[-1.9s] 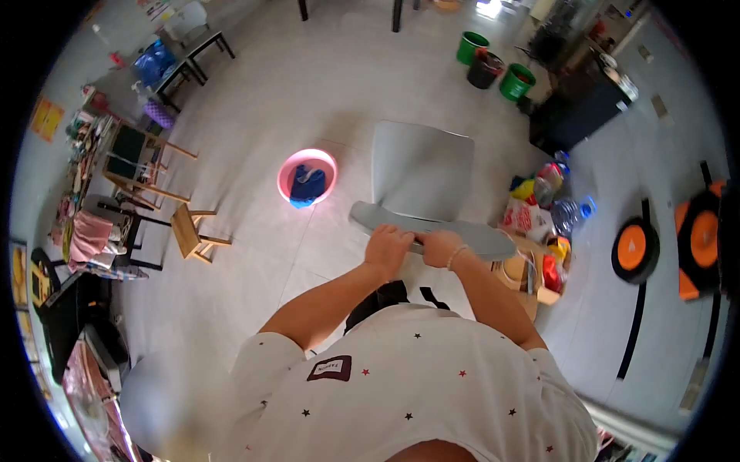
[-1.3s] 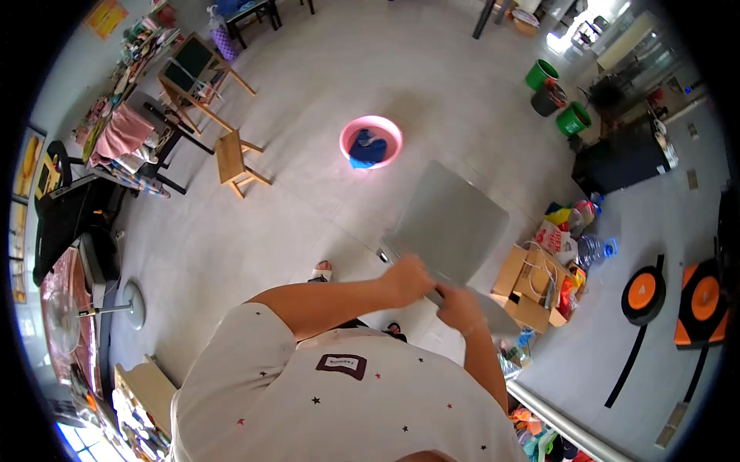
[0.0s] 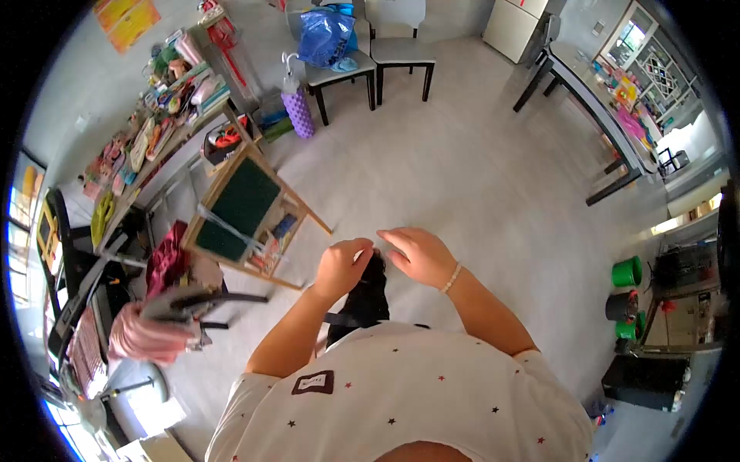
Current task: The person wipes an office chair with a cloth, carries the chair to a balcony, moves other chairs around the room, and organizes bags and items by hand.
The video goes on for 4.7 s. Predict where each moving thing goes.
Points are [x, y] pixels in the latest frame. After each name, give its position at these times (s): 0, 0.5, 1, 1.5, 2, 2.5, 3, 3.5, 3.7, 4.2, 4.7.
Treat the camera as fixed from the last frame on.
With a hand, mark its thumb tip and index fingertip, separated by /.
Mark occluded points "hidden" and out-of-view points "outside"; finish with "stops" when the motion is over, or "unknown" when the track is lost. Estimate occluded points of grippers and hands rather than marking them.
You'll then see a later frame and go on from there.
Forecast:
gray chair with black legs: [400, 40] [400, 40] [400, 40] [400, 40] [398, 34] [428, 34] [452, 43] [463, 44] [466, 41] [468, 40] [504, 48]
left hand: [370, 250]/[371, 244] [437, 57]/[437, 56] [432, 11]/[430, 12] outside [452, 3]/[449, 5] [508, 24]/[505, 26] [538, 46]/[537, 49] [505, 25]/[502, 25] [506, 24]/[503, 25] [507, 24]/[504, 24] [534, 63]/[531, 62]
right hand: [398, 255]/[388, 235] [445, 67]/[442, 62] [451, 13]/[447, 13] outside outside outside [502, 22]/[500, 28] [503, 13]/[497, 16] [503, 17]/[499, 18] [498, 17]/[494, 19] [542, 50]/[541, 53]

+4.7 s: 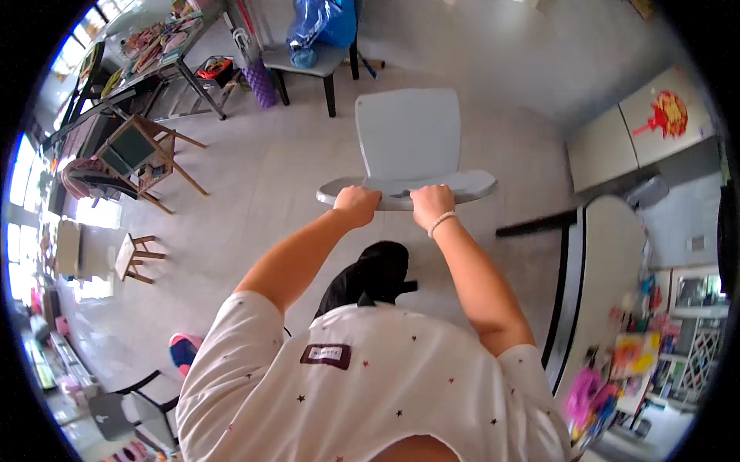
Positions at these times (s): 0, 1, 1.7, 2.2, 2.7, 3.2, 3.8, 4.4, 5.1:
gray chair with black legs: [408, 150] [322, 356] [238, 382] [196, 361] [142, 347] [148, 243] stops
translucent blue zip pouch: [312, 21] [312, 21] [312, 21] [312, 21] [312, 21] [312, 21] [312, 21] [312, 21] [293, 29]
left hand: [370, 209]/[375, 205] [210, 372]/[215, 374] [150, 358]/[158, 363] [121, 332]/[126, 336] [85, 327]/[89, 329] [94, 250]/[98, 250] [170, 108]/[175, 108] [253, 19]/[255, 21] outside/[286, 5]
right hand: [423, 200]/[421, 203] [221, 411]/[225, 409] [153, 377]/[155, 377] [121, 352]/[124, 352] [91, 348]/[93, 348] [85, 257]/[89, 254] [158, 142]/[167, 139] [259, 15]/[263, 12] outside

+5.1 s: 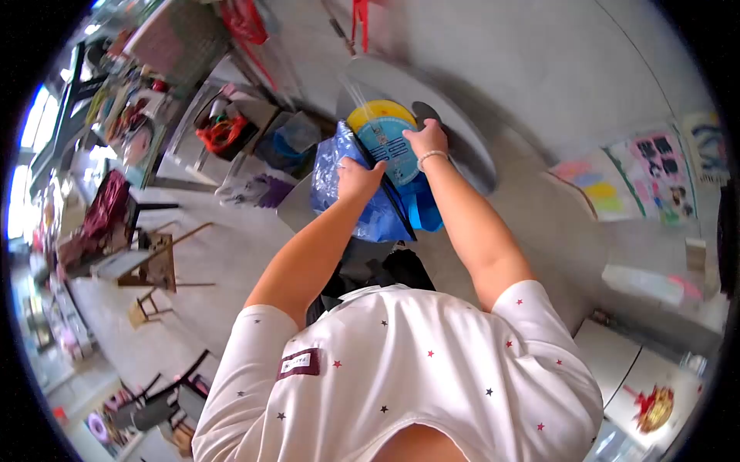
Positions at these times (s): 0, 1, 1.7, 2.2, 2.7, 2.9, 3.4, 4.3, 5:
translucent blue zip pouch: [353, 191] [345, 207] [290, 214] [292, 221] [280, 251] [286, 246] [302, 231] [284, 259] [296, 276]
bright blue tote bag: [423, 208] [423, 208] [423, 208] [423, 208] [423, 208] [423, 208] [423, 208] [392, 179] [397, 174]
blue and yellow round hand fans: [387, 139] [353, 183] [312, 226] [311, 234] [286, 245] [292, 236] [298, 234] [279, 256] hidden
left hand: [380, 166]/[348, 163] [313, 184]/[306, 177] [259, 232]/[255, 224] [261, 237]/[258, 224] [246, 250]/[242, 234] [255, 246]/[248, 231] [263, 238]/[257, 225] [233, 300]/[223, 288] [260, 318]/[249, 307]
right hand: [402, 133]/[424, 123] [381, 211]/[392, 208] [354, 255]/[358, 255] [342, 249]/[352, 235] [370, 239]/[377, 221] [365, 245]/[370, 232] [369, 247]/[371, 242] [411, 178]/[411, 164] [358, 228]/[359, 216]

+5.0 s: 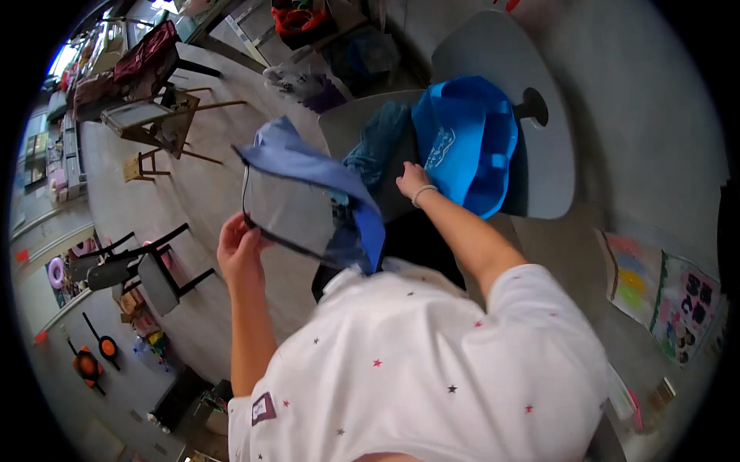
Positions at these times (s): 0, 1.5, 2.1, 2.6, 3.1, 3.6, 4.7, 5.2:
translucent blue zip pouch: [312, 196] [171, 215] [99, 125] [103, 23] hidden outside stops
bright blue tote bag: [467, 144] [266, 82] [116, 23] hidden outside stops
blue and yellow round hand fans: hidden [154, 229] [105, 133] [98, 48] outside outside stops
left hand: [252, 231]/[245, 213] [123, 237]/[121, 226] [53, 150]/[52, 144] unknown
right hand: [400, 175]/[406, 164] [191, 80]/[207, 65] unknown

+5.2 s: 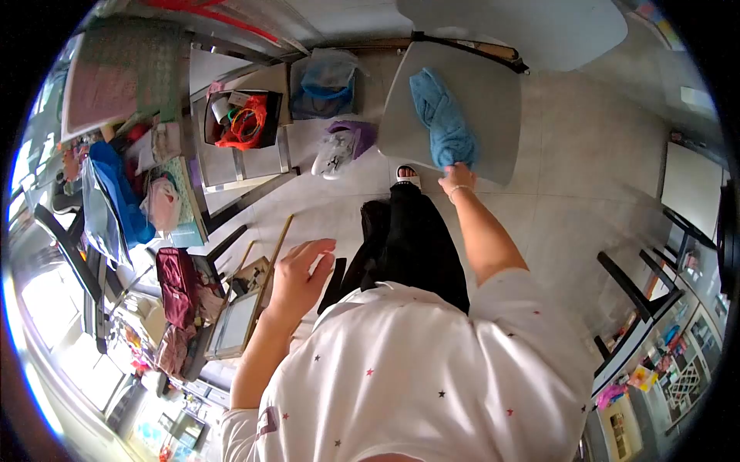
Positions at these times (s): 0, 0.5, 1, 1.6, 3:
gray chair with black legs: [468, 81] [468, 81] [468, 81] [468, 81] [498, 55]
light blue cloth: [445, 121] [333, 245] [206, 359] [226, 338] [226, 338]
left hand: [326, 257]/[329, 246] [291, 316]/[286, 295] [222, 444]/[211, 441] [263, 360]/[264, 349] [537, 375]/[539, 372]
right hand: [442, 180]/[446, 171] [286, 293]/[280, 291] [262, 362]/[263, 355] [281, 358]/[280, 343] unknown

